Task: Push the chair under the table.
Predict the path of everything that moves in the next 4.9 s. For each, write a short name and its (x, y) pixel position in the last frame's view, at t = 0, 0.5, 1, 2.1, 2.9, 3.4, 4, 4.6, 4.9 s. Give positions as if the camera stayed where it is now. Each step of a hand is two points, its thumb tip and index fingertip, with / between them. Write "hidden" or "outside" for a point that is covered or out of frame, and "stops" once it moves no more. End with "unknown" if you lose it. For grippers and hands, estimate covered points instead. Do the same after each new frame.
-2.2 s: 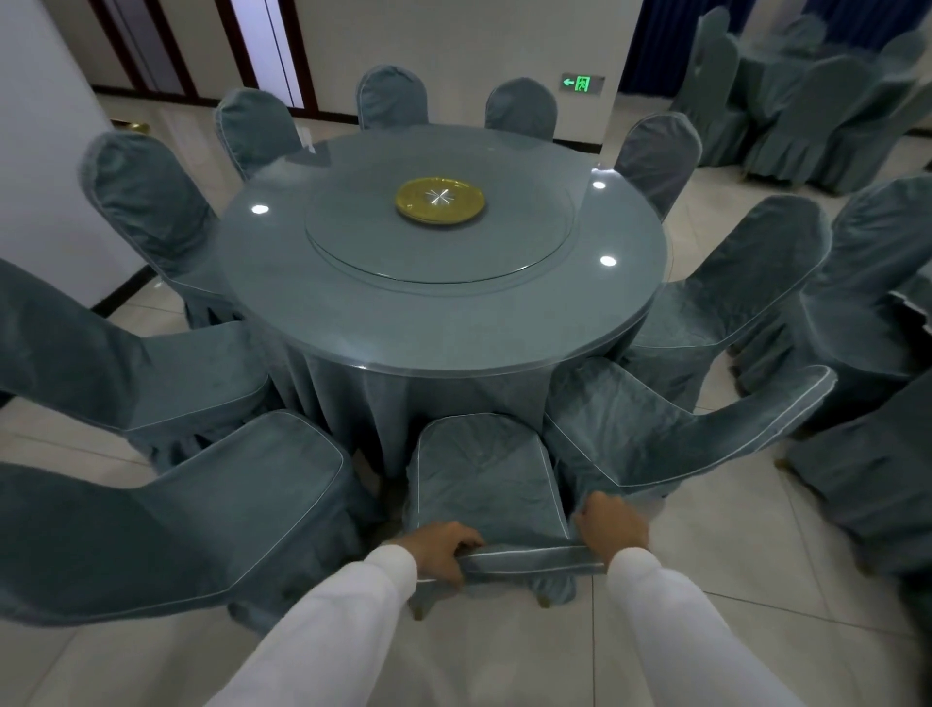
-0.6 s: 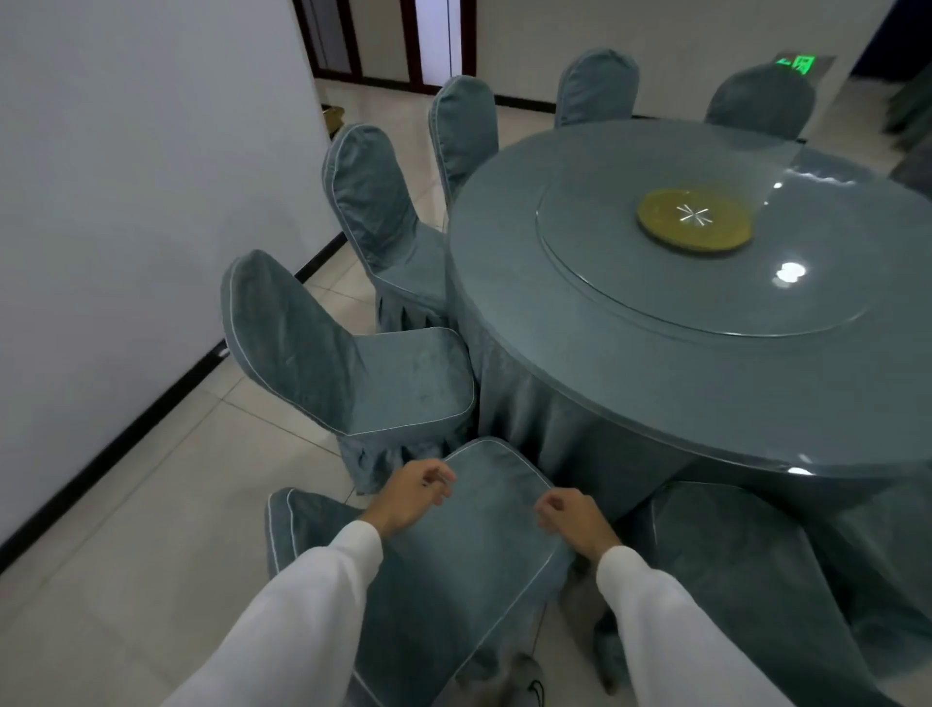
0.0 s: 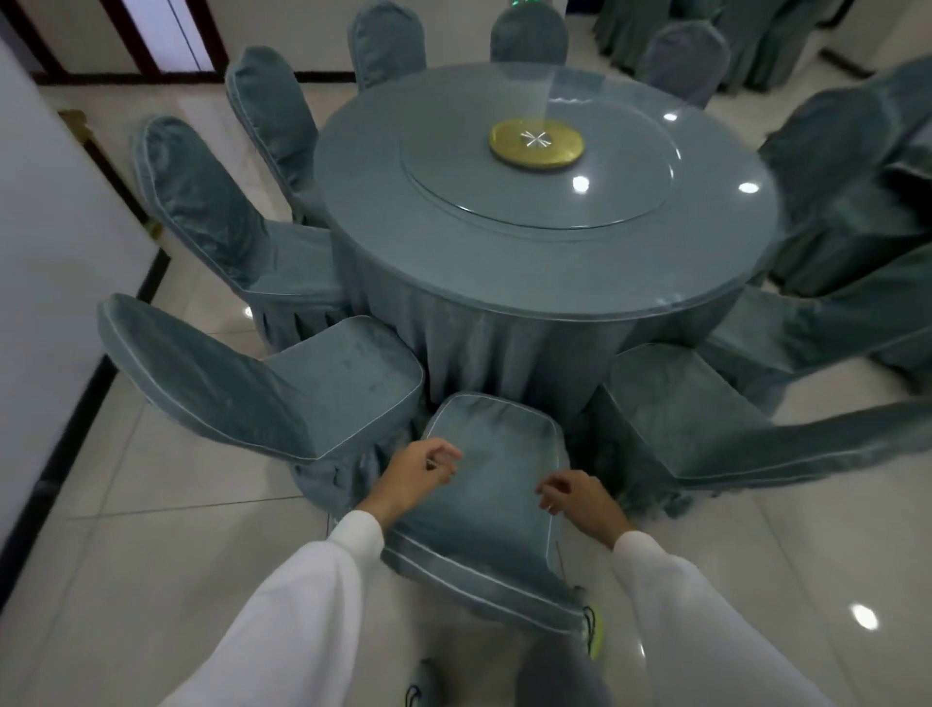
teal covered banquet chair: (488, 510) (474, 504) (483, 492) (514, 451) stops
left hand: (441, 473)/(459, 465) (408, 597)/(418, 549) (406, 529)/(446, 531) (464, 481)/(483, 472) (459, 481)/(467, 466) (278, 436)/(290, 429) (102, 357)/(127, 349) (106, 290)/(127, 290) (108, 299)/(122, 308)
right hand: (546, 491)/(541, 498) (470, 595)/(484, 568) (532, 587)/(509, 553) (593, 504)/(561, 475) (560, 506)/(542, 475) (371, 457)/(370, 436) (183, 385)/(183, 376) (168, 317)/(171, 315) (129, 320)/(142, 322)

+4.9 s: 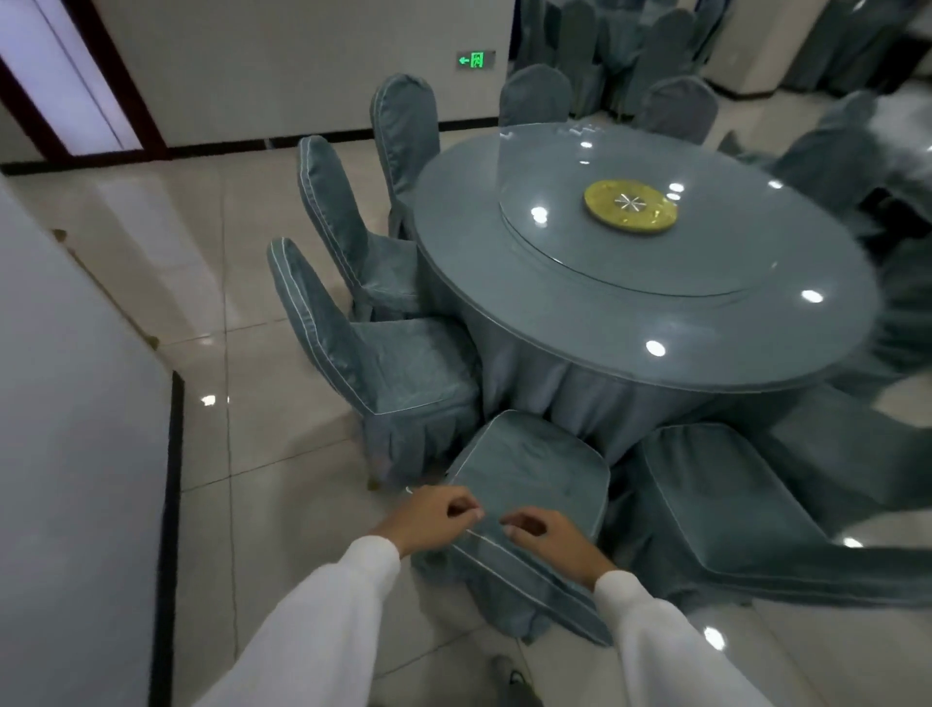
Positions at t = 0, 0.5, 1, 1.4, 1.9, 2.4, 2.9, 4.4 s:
teal covered banquet chair: (524, 518) (511, 512) (522, 504) (531, 488) stops
left hand: (483, 515)/(476, 516) (458, 544)/(476, 526) (492, 538)/(501, 522) (508, 512)/(519, 496) (480, 465)/(481, 460) (349, 361)/(355, 363) (270, 291)/(276, 293) (310, 243)/(310, 244)
right hand: (502, 531)/(499, 527) (525, 599)/(528, 570) (569, 579)/(573, 540) (581, 557)/(579, 519) (533, 469)/(531, 464) (406, 393)/(401, 391) (318, 313)/(315, 315) (318, 285)/(314, 294)

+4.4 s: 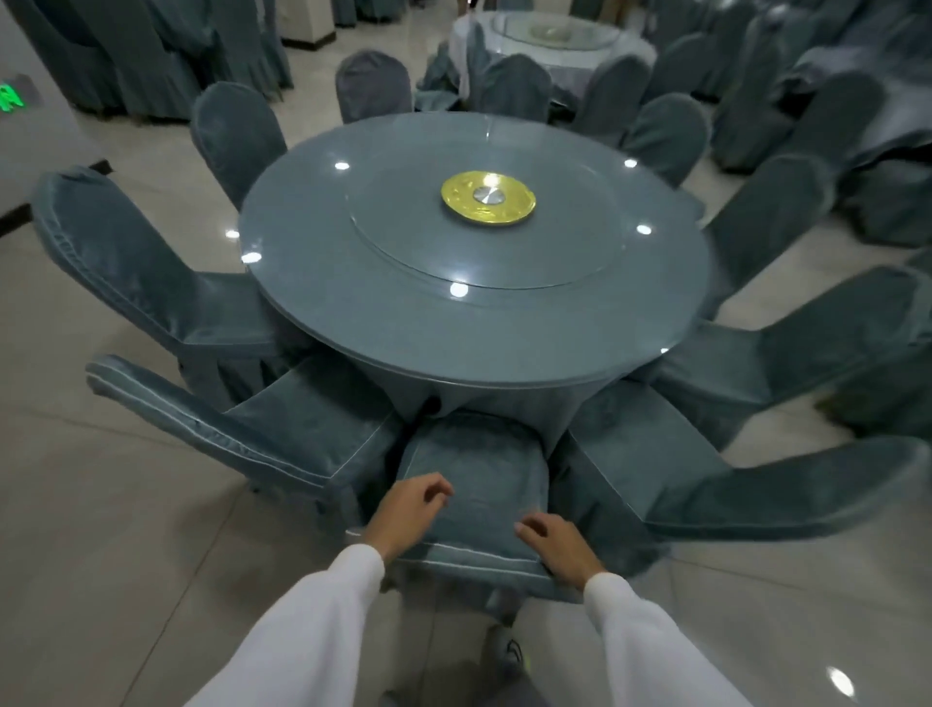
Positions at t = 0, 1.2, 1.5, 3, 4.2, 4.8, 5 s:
teal covered banquet chair: (473, 510) (469, 508) (477, 501) (404, 473) stops
teal covered banquet chair: (277, 434) (277, 434) (277, 434) (277, 434) (259, 408) (268, 412) (273, 412)
left hand: (442, 498)/(454, 499) (431, 560)/(443, 540) (449, 554)/(454, 534) (91, 363)/(94, 368) (68, 373)/(90, 358) (99, 372)/(110, 363) (97, 373)/(114, 363)
right hand: (512, 529)/(515, 543) (535, 595)/(534, 568) (535, 580)/(544, 558) (197, 372)/(197, 381) (132, 383)/(148, 409) (104, 383)/(147, 408) (97, 382)/(151, 404)

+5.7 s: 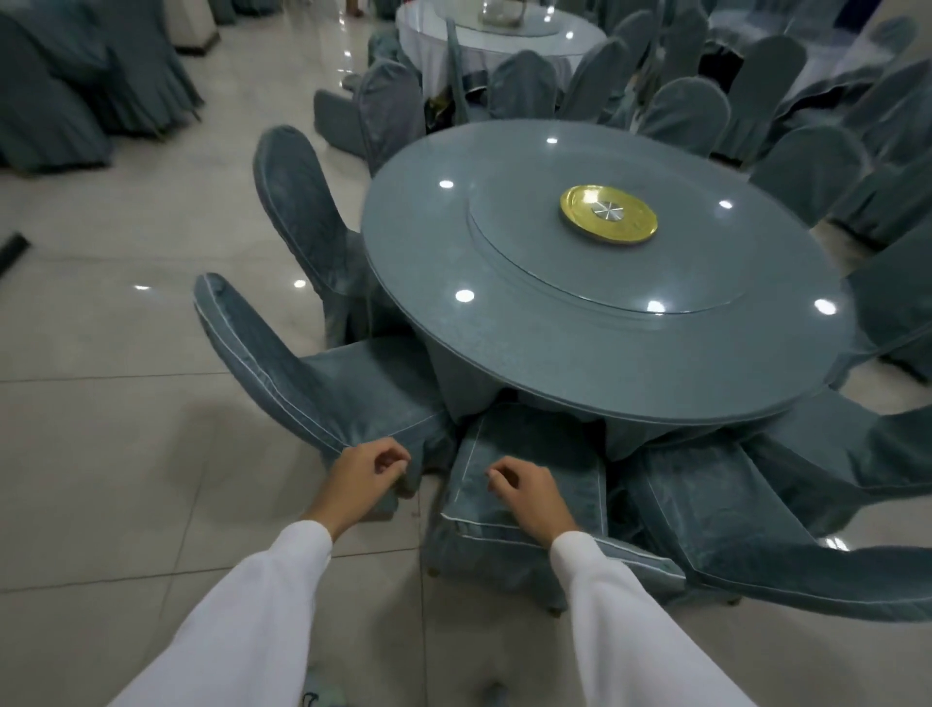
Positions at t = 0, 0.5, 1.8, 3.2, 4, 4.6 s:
teal covered banquet chair: (335, 394) (335, 394) (335, 394) (341, 382) (353, 375) (347, 360)
left hand: (405, 467)/(409, 466) (241, 399)/(243, 397) (244, 245)/(248, 246) (210, 278)/(228, 287) (224, 274)/(238, 281) (217, 250)/(231, 250)
right hand: (491, 475)/(488, 485) (309, 404)/(308, 413) (293, 286)/(287, 289) (233, 377)/(242, 365) (258, 364)/(273, 357) (214, 264)/(244, 280)

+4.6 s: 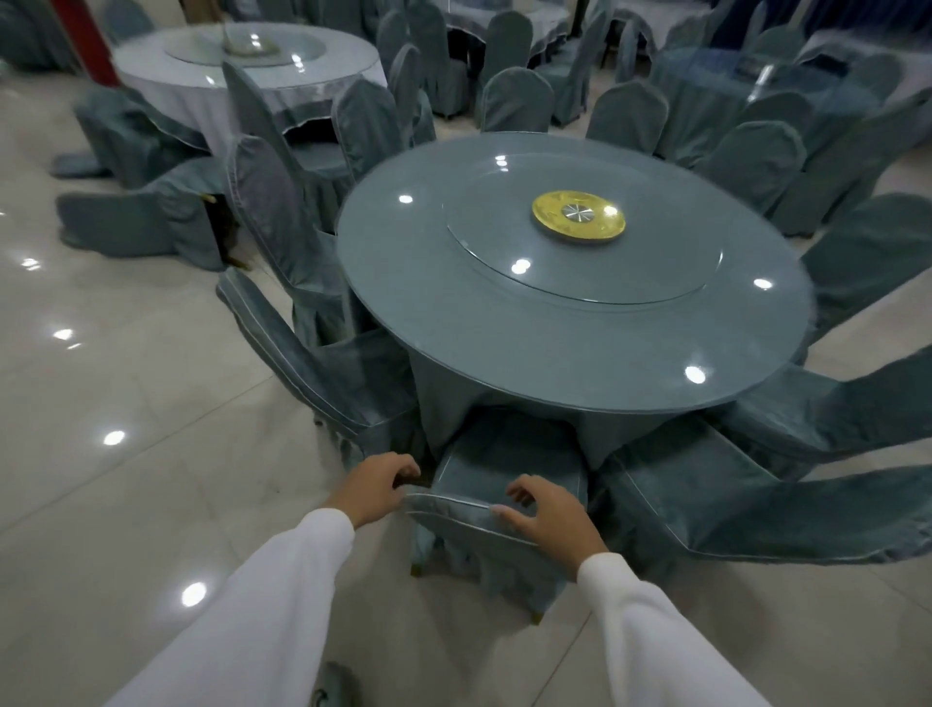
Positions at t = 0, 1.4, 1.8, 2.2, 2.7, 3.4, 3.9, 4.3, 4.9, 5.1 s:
left hand: (406, 488)/(419, 475) (238, 249)/(247, 250) (259, 236)/(266, 237) (241, 250)/(243, 253) (229, 284)/(249, 285) (228, 275)/(247, 282) (213, 269)/(231, 269) (193, 199)/(200, 199) (191, 139)/(197, 137) (215, 127)/(220, 125)
right hand: (490, 510)/(507, 500) (299, 292)/(300, 298) (300, 278)/(299, 283) (275, 299)/(268, 302) (250, 333)/(262, 326) (234, 331)/(246, 324) (213, 273)/(231, 289) (214, 226)/(212, 230) (219, 171)/(217, 176) (243, 165)/(241, 168)

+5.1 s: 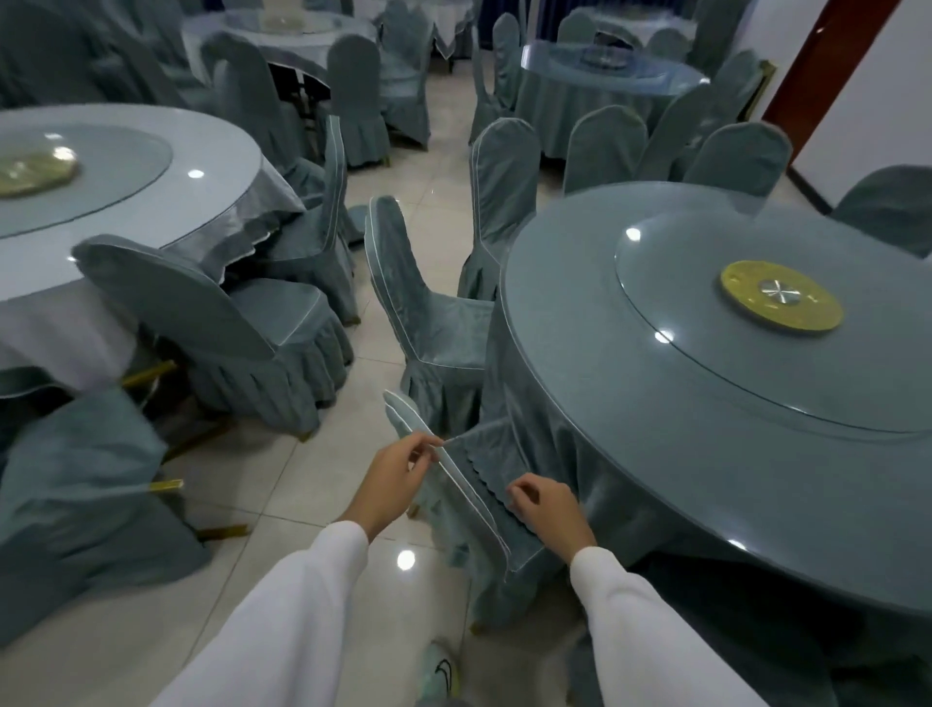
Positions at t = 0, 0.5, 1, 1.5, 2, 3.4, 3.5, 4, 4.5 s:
grey-teal covered banquet chair: (478, 503) (478, 503) (476, 479) (471, 488) (476, 488) (443, 438) (443, 438) hidden hidden
left hand: (428, 454)/(443, 448) (433, 388)/(442, 378) (395, 430)/(419, 418) (385, 429)/(408, 423) (414, 429)/(423, 429) (370, 311)/(378, 311) (365, 289)/(372, 289) (366, 222)/(372, 224) (410, 180)/(415, 182)
right hand: (514, 492)/(509, 500) (498, 442)/(492, 447) (438, 478)/(457, 498) (418, 491)/(458, 507) (440, 502)/(462, 503) (420, 358)/(419, 360) (410, 336)/(408, 337) (392, 263)/(388, 263) (435, 223)/(430, 224)

